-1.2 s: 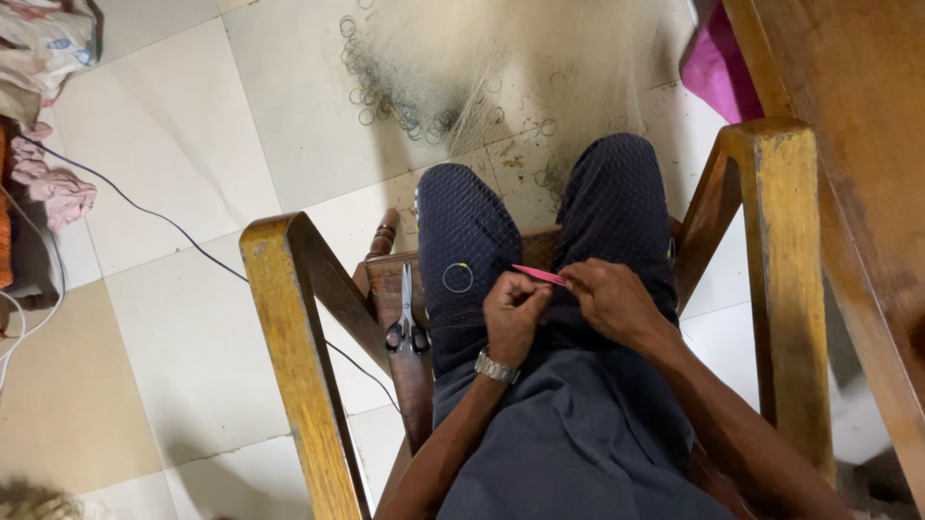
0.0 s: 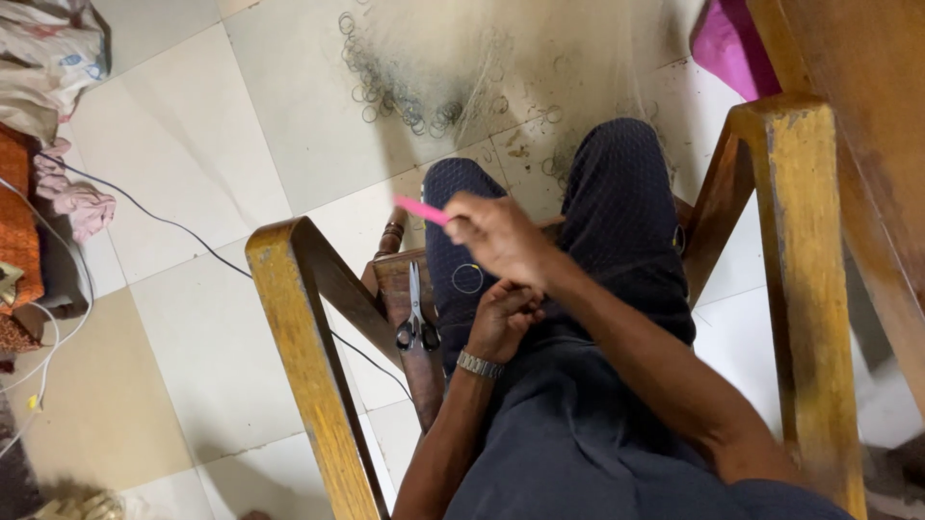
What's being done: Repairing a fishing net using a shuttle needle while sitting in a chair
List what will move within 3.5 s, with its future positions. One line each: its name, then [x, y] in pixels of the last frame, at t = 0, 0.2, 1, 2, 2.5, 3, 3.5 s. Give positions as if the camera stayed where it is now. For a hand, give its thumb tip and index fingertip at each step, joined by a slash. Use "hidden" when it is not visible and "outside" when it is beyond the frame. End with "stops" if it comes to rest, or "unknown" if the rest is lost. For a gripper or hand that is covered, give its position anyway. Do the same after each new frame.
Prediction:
pink shuttle needle: [426, 212] [355, 281] [297, 336] [300, 349] [297, 356] [298, 373] [595, 267]
left hand: [531, 292]/[524, 282] [538, 300]/[528, 285] [552, 307]/[549, 300] [556, 309]/[554, 304] [552, 303]/[554, 302] [553, 303]/[553, 304] [553, 291]/[553, 290]
right hand: [451, 224]/[445, 226] [397, 279]/[387, 282] [346, 320]/[339, 324] [343, 334]/[341, 337] [349, 341]/[340, 344] [354, 353]/[342, 360] [616, 284]/[610, 276]

